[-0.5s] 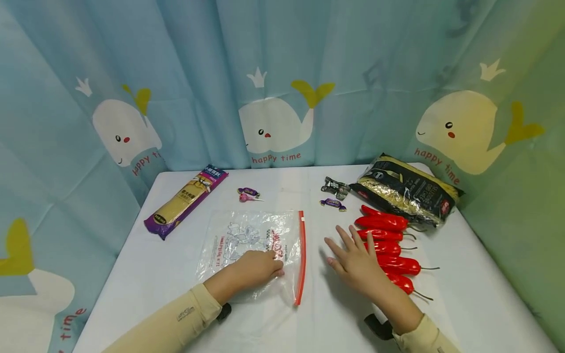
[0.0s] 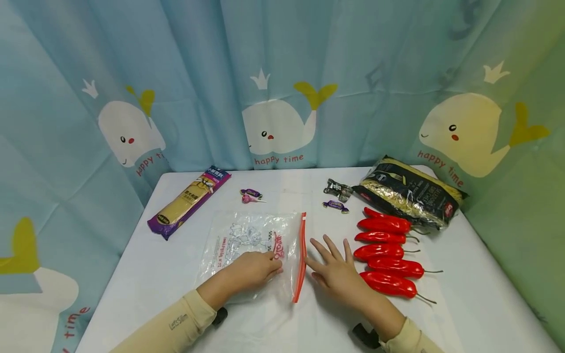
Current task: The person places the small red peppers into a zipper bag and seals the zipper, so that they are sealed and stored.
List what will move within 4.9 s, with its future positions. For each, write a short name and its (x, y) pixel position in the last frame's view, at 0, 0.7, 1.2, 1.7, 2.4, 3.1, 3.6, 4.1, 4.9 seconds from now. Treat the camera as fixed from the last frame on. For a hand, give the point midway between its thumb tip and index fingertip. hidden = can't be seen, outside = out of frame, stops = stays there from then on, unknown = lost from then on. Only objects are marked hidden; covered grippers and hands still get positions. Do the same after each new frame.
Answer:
small red pepper: (388, 284) (388, 284) (383, 282) (374, 285) (298, 274) (295, 273) (281, 272) (272, 272) hidden
left hand: (288, 273) (276, 267) (282, 270) stops
right hand: (318, 268) (322, 278) (389, 282) (391, 295) (316, 274) (340, 283) (322, 275) (318, 272) (409, 276)

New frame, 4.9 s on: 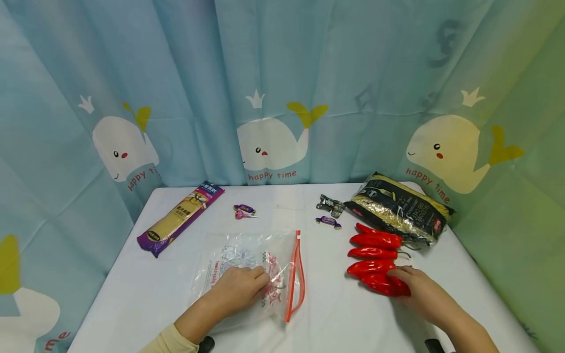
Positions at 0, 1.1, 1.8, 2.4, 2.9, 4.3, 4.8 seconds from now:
small red pepper: (388, 284) (297, 296) (288, 289) (283, 292) (260, 302) (257, 307) (257, 307)
small red pepper: (372, 268) (372, 268) (372, 268) (372, 268) (372, 268) (366, 272) (318, 278)
right hand: (402, 290) (314, 296) (339, 284) (333, 288) (305, 289) (386, 279) (339, 279)

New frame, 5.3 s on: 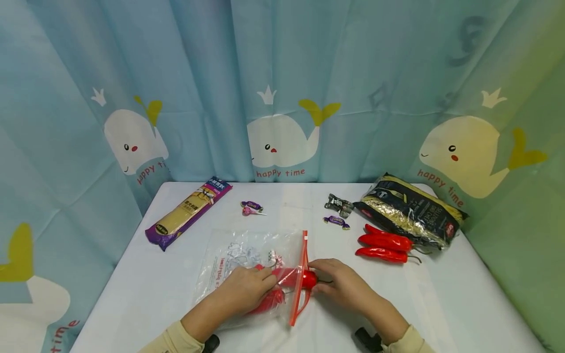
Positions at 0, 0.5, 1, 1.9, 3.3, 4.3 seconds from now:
small red pepper: (291, 278) (291, 279) (262, 276) hidden hidden hidden
small red pepper: (386, 241) (386, 241) (386, 241) (386, 241) (351, 259) (303, 279)
right hand: (322, 278) (343, 288) (315, 285) (354, 264) (368, 262) (322, 282)

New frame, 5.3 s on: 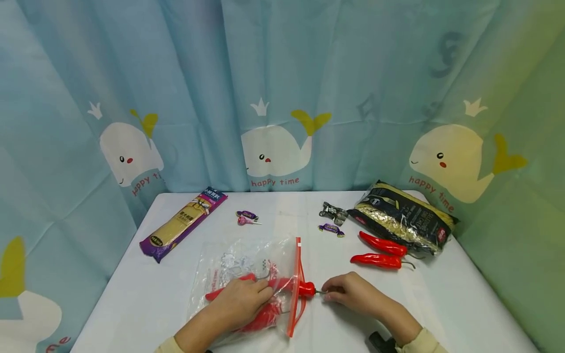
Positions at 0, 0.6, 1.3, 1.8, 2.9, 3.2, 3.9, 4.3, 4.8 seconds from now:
small red pepper: (377, 260) (377, 260) (377, 260) (376, 261) (347, 269) (317, 284) (301, 290) (300, 290) (279, 287)
small red pepper: (290, 286) (270, 281) (258, 277) (258, 277) (258, 277) (258, 277) (258, 277) (258, 277) hidden
right hand: (334, 296) (319, 292) (343, 278) (385, 267) (361, 271) (328, 284) (340, 288) (342, 295) (321, 295)

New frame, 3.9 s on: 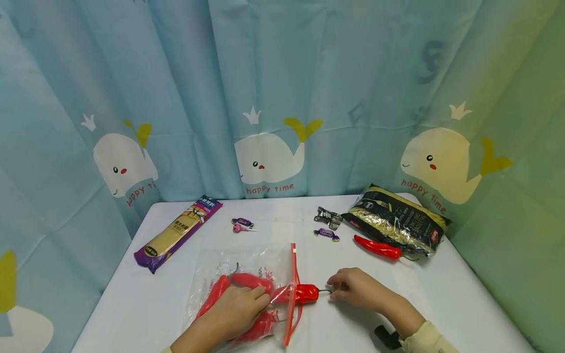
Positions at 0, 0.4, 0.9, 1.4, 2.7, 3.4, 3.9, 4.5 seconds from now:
small red pepper: (296, 294) (295, 294) (274, 292) (263, 290) hidden hidden hidden hidden
small red pepper: (378, 248) (378, 248) (378, 248) (378, 248) (370, 249) (311, 282) (289, 289) (291, 294)
right hand: (336, 292) (338, 299) (317, 300) (313, 295) (389, 254) (335, 283) (315, 286) (340, 315)

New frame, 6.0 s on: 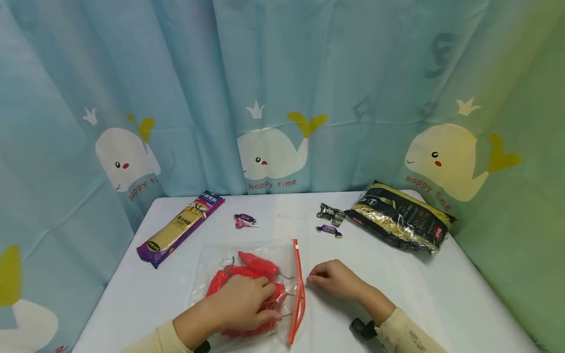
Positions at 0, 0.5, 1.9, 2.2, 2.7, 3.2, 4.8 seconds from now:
clear zipper bag with red seal: (245, 291) (247, 292) (273, 246) (261, 249) (266, 265) (261, 261) (276, 246)
left hand: (287, 304) (300, 240) (236, 193) (260, 207) (275, 216) (258, 210) (221, 256)
right hand: (319, 281) (330, 283) (358, 262) (335, 249) (281, 221) (289, 228) (304, 230)

